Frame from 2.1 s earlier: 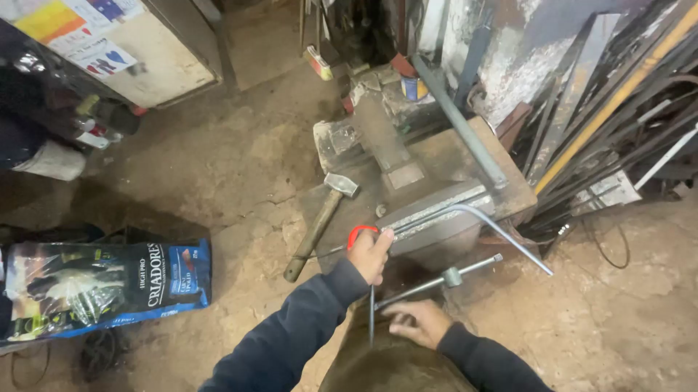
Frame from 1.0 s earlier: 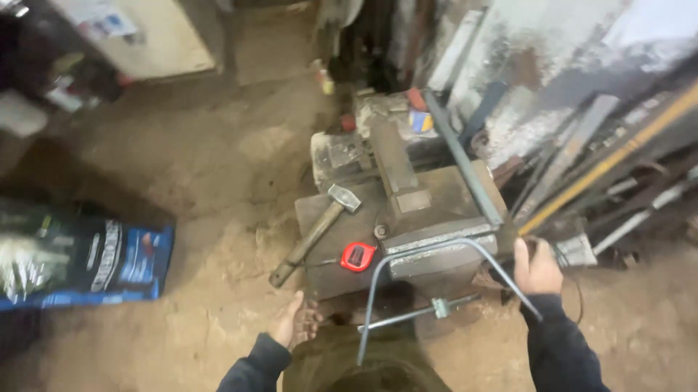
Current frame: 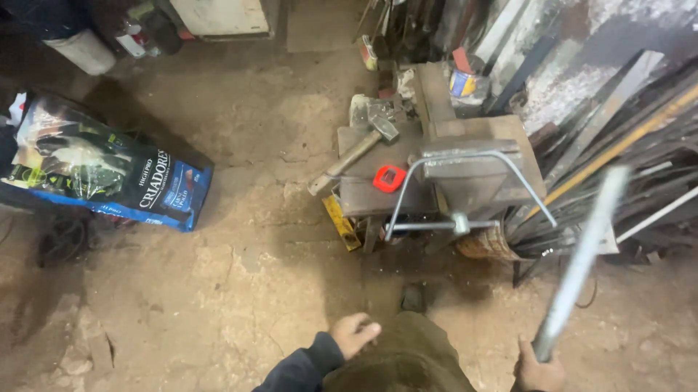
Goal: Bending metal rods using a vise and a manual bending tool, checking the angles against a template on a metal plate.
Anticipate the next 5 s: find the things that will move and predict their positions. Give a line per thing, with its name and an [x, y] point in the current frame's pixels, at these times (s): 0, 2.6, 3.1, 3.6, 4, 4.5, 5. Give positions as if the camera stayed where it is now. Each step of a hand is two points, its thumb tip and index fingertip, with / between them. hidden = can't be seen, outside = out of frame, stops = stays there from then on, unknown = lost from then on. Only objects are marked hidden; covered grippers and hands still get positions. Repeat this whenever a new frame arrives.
long gray metal bending pipe: [579, 265] [359, 291] [348, 313] [411, 332] [497, 251] [520, 170] [499, 111]
right hand: [516, 336]/[522, 350] [336, 334]/[334, 337] [332, 340]/[332, 341] [413, 330]/[409, 334] [509, 322]/[508, 310] [538, 236]/[547, 219] [541, 153]/[548, 156]

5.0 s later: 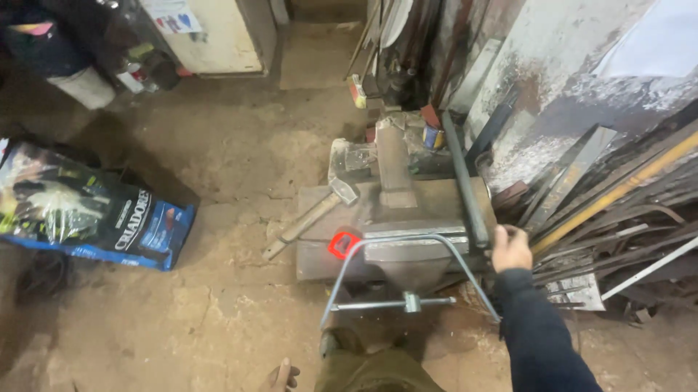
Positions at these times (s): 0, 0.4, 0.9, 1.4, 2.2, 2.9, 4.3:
U-shaped bent steel rod: [399, 237] [399, 237] [395, 230] [447, 257] outside outside outside
steel vise handle: [393, 304] [393, 304] [406, 296] [417, 278] hidden hidden hidden
left hand: [285, 358]/[296, 371] [296, 262]/[303, 268] [357, 233]/[351, 248] [400, 284]/[394, 276] outside outside outside
right hand: [494, 226]/[504, 227] [363, 329]/[372, 306] [358, 303]/[369, 291] [458, 388]/[473, 390] outside outside outside

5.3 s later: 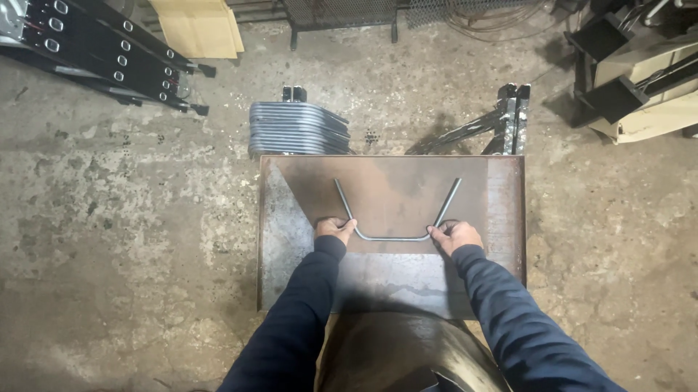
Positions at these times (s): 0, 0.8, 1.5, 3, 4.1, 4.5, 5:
U-shaped bent steel rod: [394, 238] [394, 239] [395, 235] outside outside outside outside
left hand: [354, 221]/[348, 226] [354, 220]/[348, 229] [355, 220]/[348, 228] outside outside outside outside
right hand: [429, 229]/[439, 237] [429, 230]/[439, 242] [444, 208]/[450, 225] outside outside outside outside

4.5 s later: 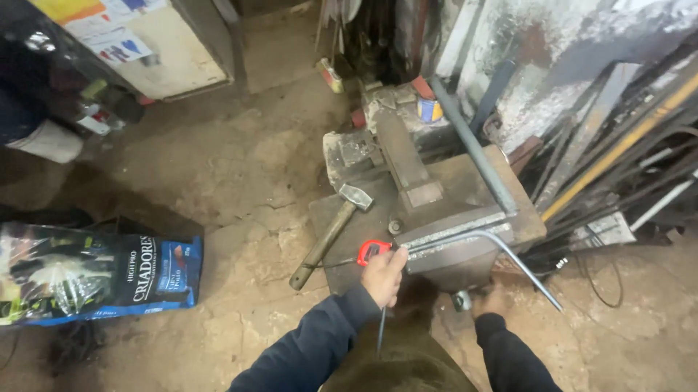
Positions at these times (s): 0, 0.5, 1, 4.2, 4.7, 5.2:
long gray metal bending pipe: [473, 147] [473, 147] [473, 147] outside [364, 382] [369, 355]
steel vise handle: [462, 301] [538, 279] [404, 318] [476, 291] stops
right hand: [478, 296]/[495, 277] [551, 266]/[578, 256] [385, 352]/[388, 341] outside outside outside

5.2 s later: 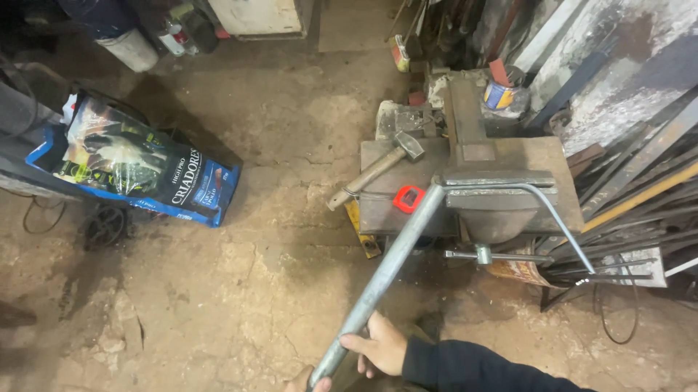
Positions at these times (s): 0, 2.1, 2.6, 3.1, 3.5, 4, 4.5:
long gray metal bending pipe: [378, 285] [415, 360] [549, 255] [559, 162] [542, 122] stops
steel vise handle: [499, 256] [499, 256] [499, 256] [499, 256] [499, 256] [505, 257] [473, 260]
left hand: [326, 379]/[320, 377] [327, 385]/[317, 382] [536, 312]/[537, 322] [381, 297]/[398, 316] [332, 253]/[353, 267] [444, 199]/[435, 220] [444, 188]/[433, 209]
right hand: [346, 339]/[352, 329] [446, 349]/[438, 347] [538, 357]/[549, 333] [571, 234]/[590, 220] [525, 253]/[541, 238] [556, 253]/[553, 249] [479, 294]/[469, 287]

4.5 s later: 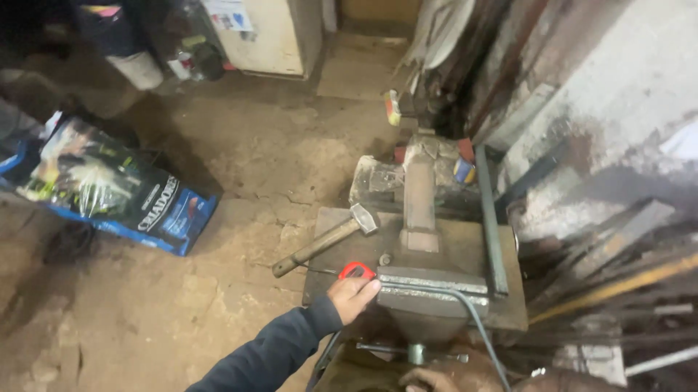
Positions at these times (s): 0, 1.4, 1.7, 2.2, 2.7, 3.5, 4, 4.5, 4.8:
U-shaped bent steel rod: [414, 287] outside outside outside outside outside outside outside outside
left hand: [376, 284]/[367, 301] outside outside outside outside outside outside outside outside
right hand: [413, 391]/[405, 380] outside outside outside outside outside outside outside outside

